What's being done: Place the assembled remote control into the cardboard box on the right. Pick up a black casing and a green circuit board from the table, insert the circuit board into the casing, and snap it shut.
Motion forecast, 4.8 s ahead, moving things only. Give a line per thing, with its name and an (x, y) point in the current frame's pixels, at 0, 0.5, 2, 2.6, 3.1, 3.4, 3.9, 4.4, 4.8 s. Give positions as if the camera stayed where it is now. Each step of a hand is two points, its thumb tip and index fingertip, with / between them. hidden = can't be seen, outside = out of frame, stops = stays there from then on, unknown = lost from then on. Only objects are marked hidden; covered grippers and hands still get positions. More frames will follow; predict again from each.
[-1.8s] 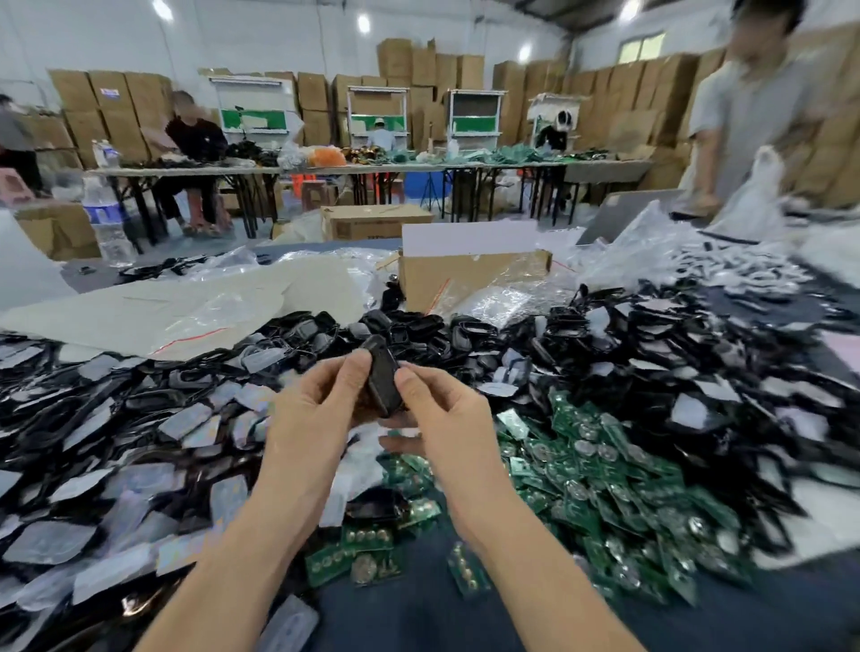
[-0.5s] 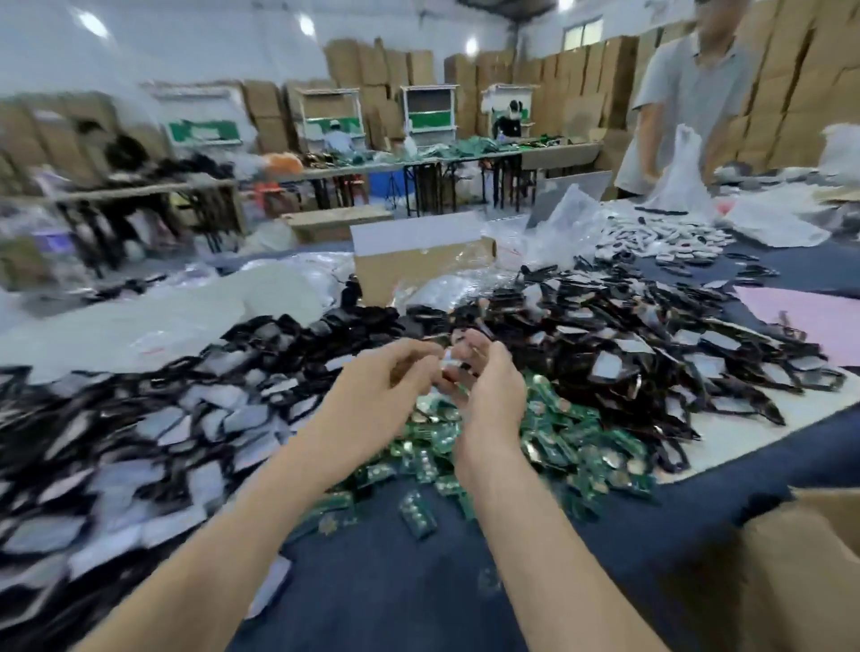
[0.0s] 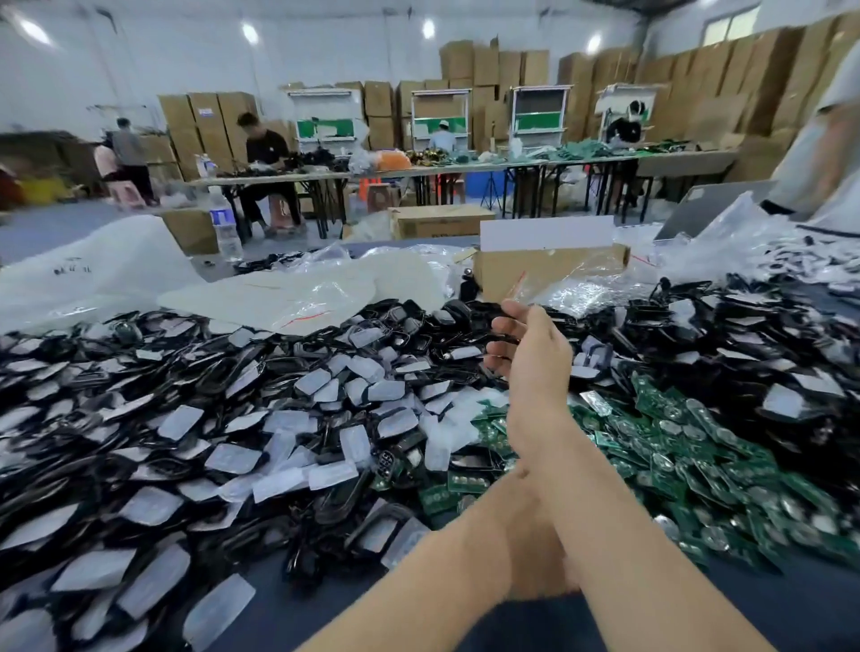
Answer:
green circuit board: hidden (535, 442) hidden (388, 311) (381, 351) (383, 367) (385, 376) stops
black casing half: hidden hidden hidden (465, 350) (464, 331) (467, 370) (403, 369) (400, 374) (395, 374)
right hand: (533, 317)/(500, 309) (536, 283)/(501, 286) (472, 353)/(472, 361) (467, 341)/(476, 339) (467, 325)/(465, 321) (465, 349)/(448, 346) (406, 385)/(397, 357) (400, 386)/(392, 357) (399, 386)/(387, 359)

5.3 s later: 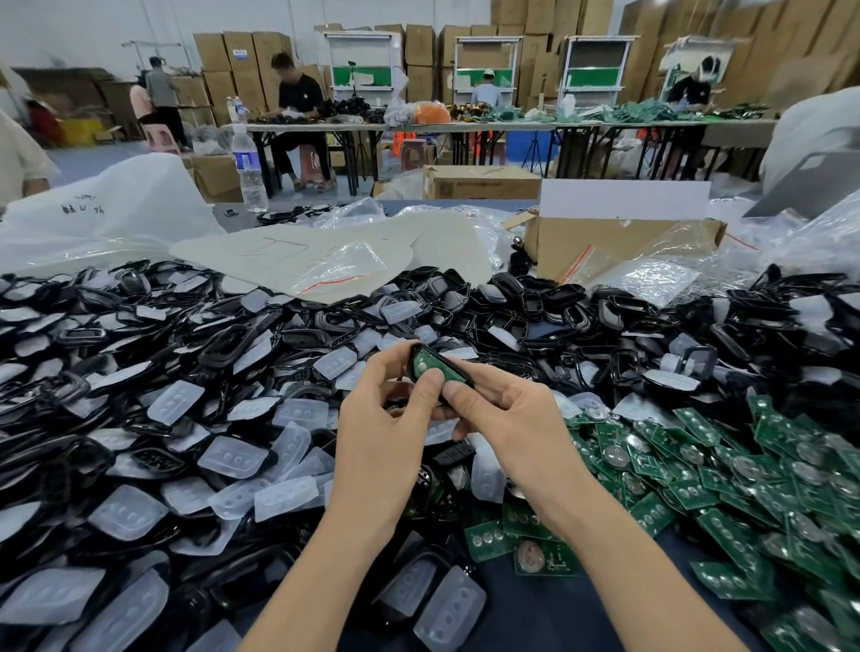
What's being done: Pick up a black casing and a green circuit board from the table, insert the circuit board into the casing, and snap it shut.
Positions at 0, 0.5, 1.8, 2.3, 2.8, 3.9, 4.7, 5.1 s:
green circuit board: (437, 368) (451, 369) (482, 384) (435, 333) (198, 342) (200, 343) (302, 344) (374, 361)
black casing half: (438, 367) (455, 365) (476, 379) (419, 342) (191, 357) (203, 346) (305, 350) (457, 383)
black casing half with gray button pad: hidden hidden hidden hidden hidden (76, 341) (196, 306) (414, 364)
left hand: (437, 368)/(426, 343) (442, 368)/(434, 366) (438, 389)/(442, 401) (359, 383)/(376, 404) outside (39, 349)/(30, 366) (209, 329)/(197, 339) (412, 389)/(401, 398)
right hand: (445, 388)/(438, 358) (457, 373)/(447, 373) (447, 377)/(453, 353) (388, 328)/(369, 330) (138, 363)/(171, 347) (187, 329)/(180, 307) (285, 302)/(271, 305) (421, 359)/(416, 357)

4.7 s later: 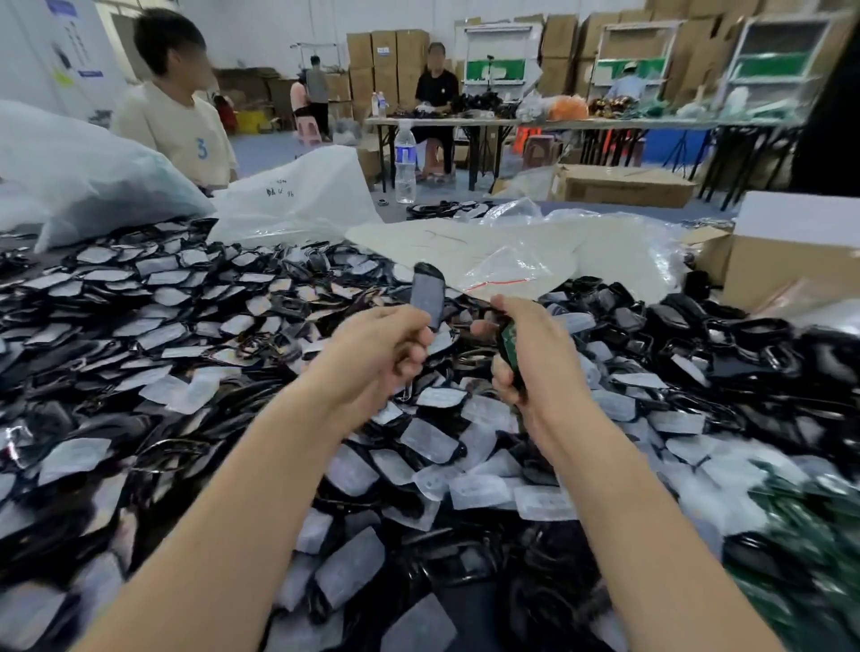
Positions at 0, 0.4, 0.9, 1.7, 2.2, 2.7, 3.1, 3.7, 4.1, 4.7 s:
green circuit board: (511, 347) (590, 378) (717, 429) hidden hidden (700, 433) (688, 420) (686, 408) (696, 403) (704, 413)
black casing half: (509, 352) (695, 422) (716, 427) (716, 436) (715, 435) (700, 437) (691, 426) (687, 416) (697, 409) (709, 414)
black casing half with gray button pad: (426, 297) (643, 391) (662, 406) (671, 422) (675, 420) (603, 382) (594, 379) (621, 386) (624, 388) (631, 382)
left hand: (429, 319)/(426, 328) (633, 416)/(626, 425) (654, 418)/(663, 419) (673, 444)/(676, 426) (689, 446)/(688, 419) (612, 383)/(598, 364) (606, 380)/(589, 363) (632, 394)/(614, 370) (636, 396)/(621, 376) (643, 397)/(620, 361)
right hand: (501, 303)/(484, 304) (657, 389)/(643, 384) (676, 394)/(662, 388) (666, 403)/(652, 405) (668, 398)/(654, 404) (682, 408)/(646, 384) (683, 408)/(658, 377) (687, 410)/(677, 386) (694, 408)/(684, 380) (687, 401)/(667, 378)

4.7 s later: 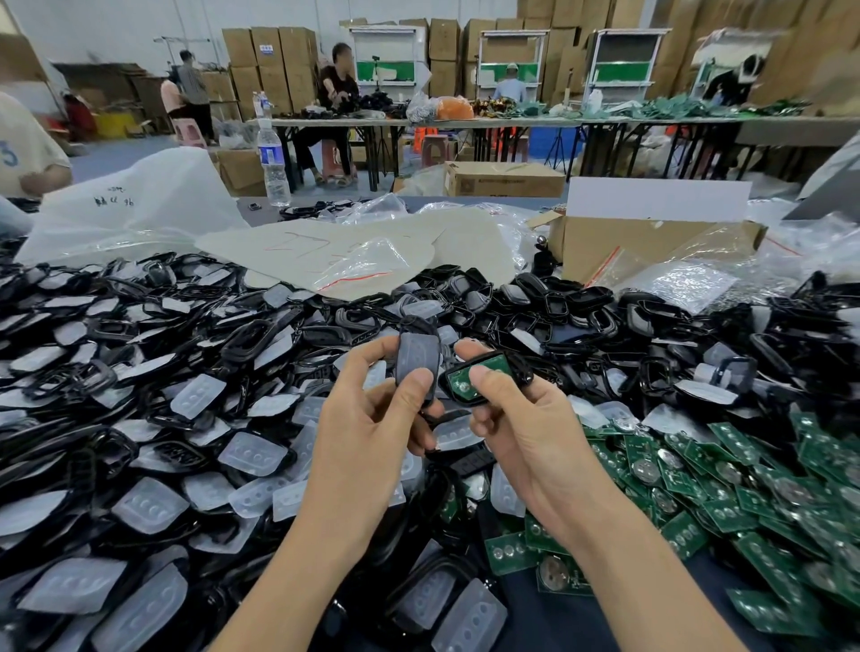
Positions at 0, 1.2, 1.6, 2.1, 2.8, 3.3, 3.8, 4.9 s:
green circuit board: (480, 379) (459, 398) hidden hidden hidden hidden hidden hidden
black casing half: (484, 379) (455, 406) (466, 395) (461, 395) (459, 399) (455, 391) (474, 378) (458, 385)
black casing half with gray button pad: (418, 360) (436, 383) (462, 384) (458, 388) (456, 392) (453, 384) (472, 373) (457, 378)
left hand: (425, 372)/(410, 342) (428, 407)/(430, 350) (423, 420)/(463, 353) (466, 411)/(459, 383) (455, 405)/(445, 401) (448, 396)/(444, 392) (439, 374)/(451, 391) (454, 389)/(455, 372)
right hand: (463, 370)/(450, 351) (439, 400)/(422, 397) (443, 389)/(434, 401) (483, 358)/(437, 377) (471, 361)/(430, 382) (479, 362)/(420, 378) (475, 346)/(441, 354) (459, 383)/(455, 364)

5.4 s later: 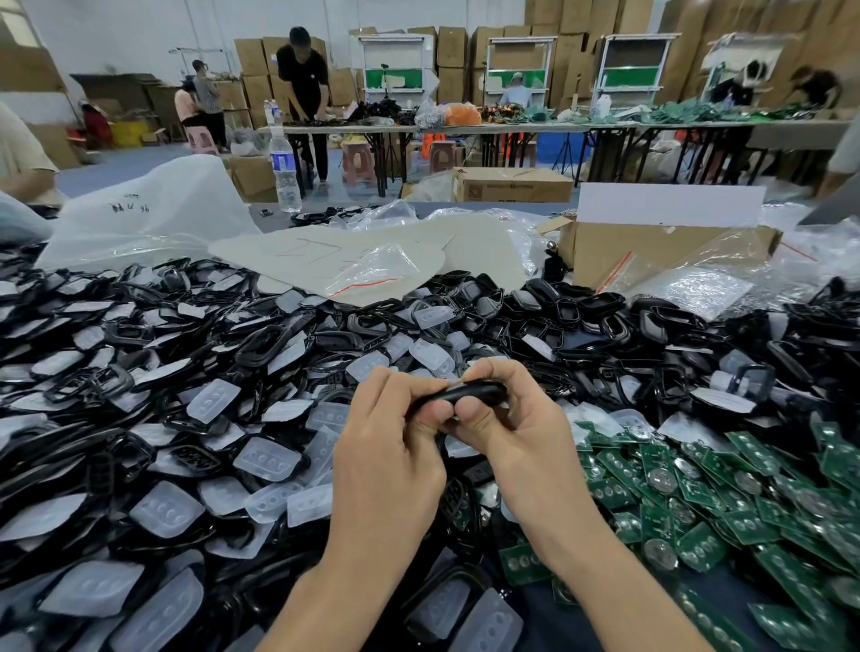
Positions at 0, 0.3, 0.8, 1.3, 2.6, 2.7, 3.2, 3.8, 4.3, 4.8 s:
left hand: (431, 399)/(446, 390) (421, 395)/(436, 385) (456, 400)/(459, 370) (434, 410)/(455, 378) (430, 381)/(441, 386) (436, 376)/(451, 387) (433, 399)/(444, 380) (433, 392)/(448, 378) (436, 399)/(441, 377) (436, 405)/(447, 383)
right hand: (451, 396)/(457, 381) (456, 387)/(456, 378) (485, 375)/(449, 374) (473, 383)/(443, 383) (468, 376)/(461, 340) (475, 379)/(465, 348) (465, 382)/(467, 367) (453, 394)/(465, 382) (478, 377)/(436, 363) (472, 381)/(435, 363)

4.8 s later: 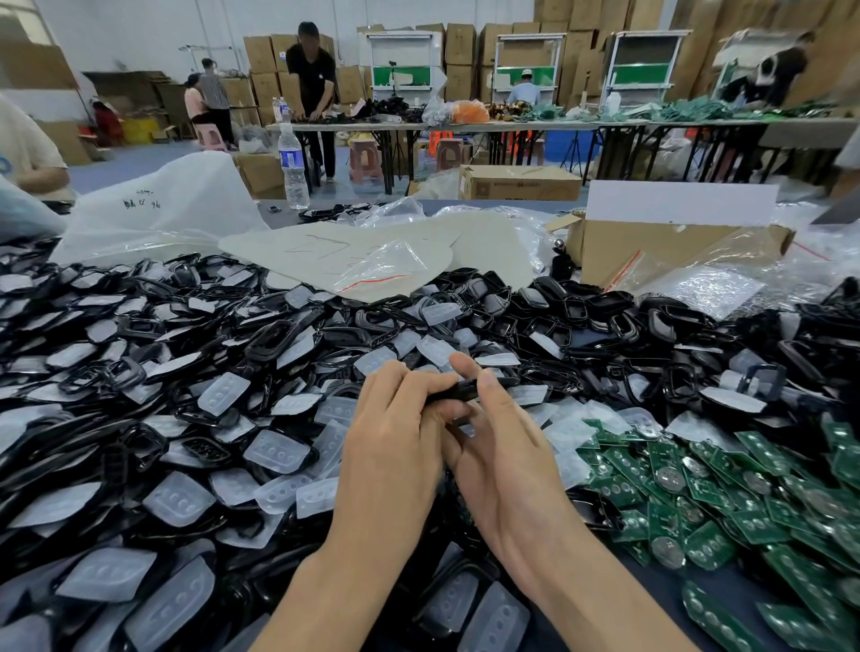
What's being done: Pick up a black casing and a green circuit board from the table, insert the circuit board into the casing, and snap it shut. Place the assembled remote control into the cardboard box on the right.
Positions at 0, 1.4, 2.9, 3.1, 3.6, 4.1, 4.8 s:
right hand: (480, 376)/(444, 358) (479, 387)/(480, 376) unknown

